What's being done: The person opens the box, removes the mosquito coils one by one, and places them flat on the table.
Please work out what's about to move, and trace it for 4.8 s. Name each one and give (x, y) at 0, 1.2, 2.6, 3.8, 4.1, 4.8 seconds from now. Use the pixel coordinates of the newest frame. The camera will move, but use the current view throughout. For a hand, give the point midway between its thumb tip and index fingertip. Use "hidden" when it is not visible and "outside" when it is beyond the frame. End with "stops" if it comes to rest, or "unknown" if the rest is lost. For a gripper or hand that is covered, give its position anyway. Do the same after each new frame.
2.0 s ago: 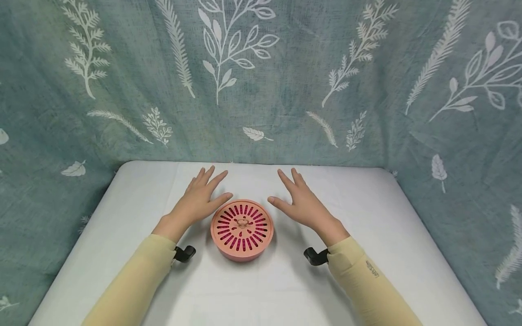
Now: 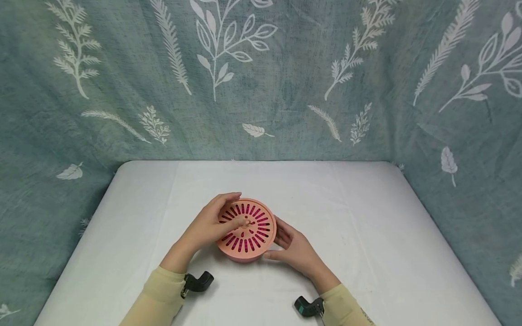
peach slotted round lid: (246, 226) (247, 227) (193, 202) (175, 199) stops
left hand: (250, 205) (256, 219) (203, 194) (184, 190) stops

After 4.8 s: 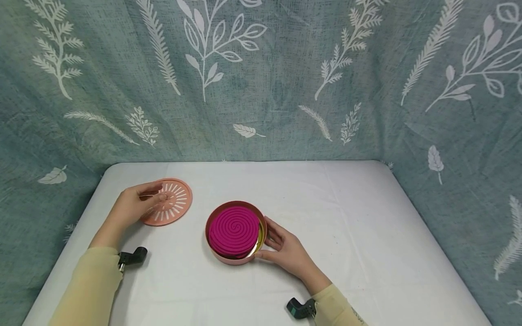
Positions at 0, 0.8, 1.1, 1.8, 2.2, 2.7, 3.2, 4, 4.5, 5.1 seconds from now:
left hand: (174, 189) (196, 212) (208, 221) (219, 231) stops
right hand: (266, 231) (266, 232) (266, 231) (264, 233) (265, 232) (266, 210) (251, 207) (243, 213) stops

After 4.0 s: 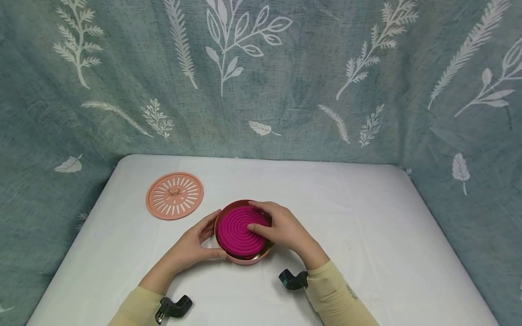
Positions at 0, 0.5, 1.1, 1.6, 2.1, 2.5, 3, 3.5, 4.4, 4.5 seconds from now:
magenta mosquito coil: (244, 230) (243, 232) (243, 232) (243, 232) (243, 233) (243, 233) (243, 234) (244, 235) (255, 216) (257, 213)
right hand: (255, 213) (255, 213) (258, 211) (261, 208) (261, 209) (260, 213) (262, 216) (264, 218) (276, 203) (279, 201)

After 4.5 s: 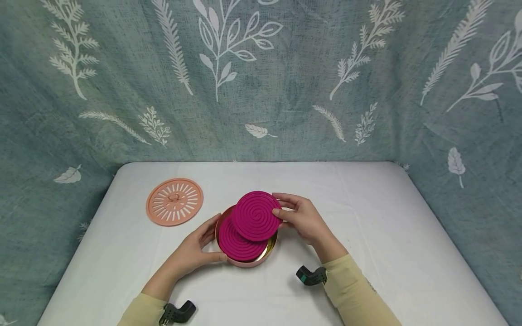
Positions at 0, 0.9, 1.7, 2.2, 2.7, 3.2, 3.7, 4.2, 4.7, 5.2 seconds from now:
magenta mosquito coil: (257, 216) (285, 193) (295, 189) (294, 189) (294, 190) stops
right hand: (278, 202) (306, 184) (314, 181) (312, 182) (312, 184) (318, 184) stops

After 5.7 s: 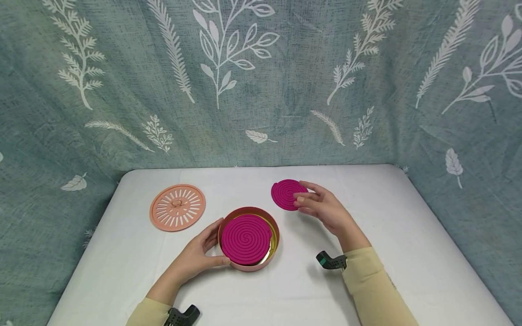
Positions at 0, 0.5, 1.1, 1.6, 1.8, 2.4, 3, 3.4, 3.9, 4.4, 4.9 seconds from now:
right hand: (303, 190) (290, 194) (275, 200) (266, 206) (263, 208) (261, 211) (263, 209) (263, 207) (262, 210) stops

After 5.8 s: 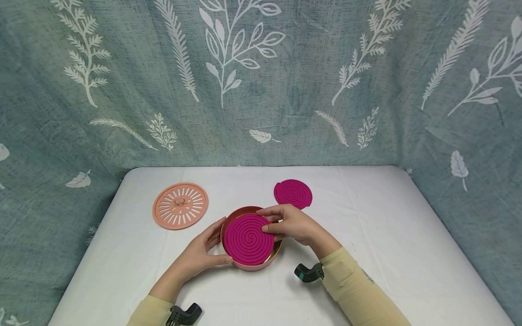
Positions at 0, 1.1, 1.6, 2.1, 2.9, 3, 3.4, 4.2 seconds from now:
magenta mosquito coil: (250, 239) (259, 221) (268, 213) (284, 204) (305, 193) (309, 192) (317, 190) (333, 187)
right hand: (265, 220) (277, 206) (288, 199) (304, 193) (325, 186) (329, 185) (336, 184) (350, 185)

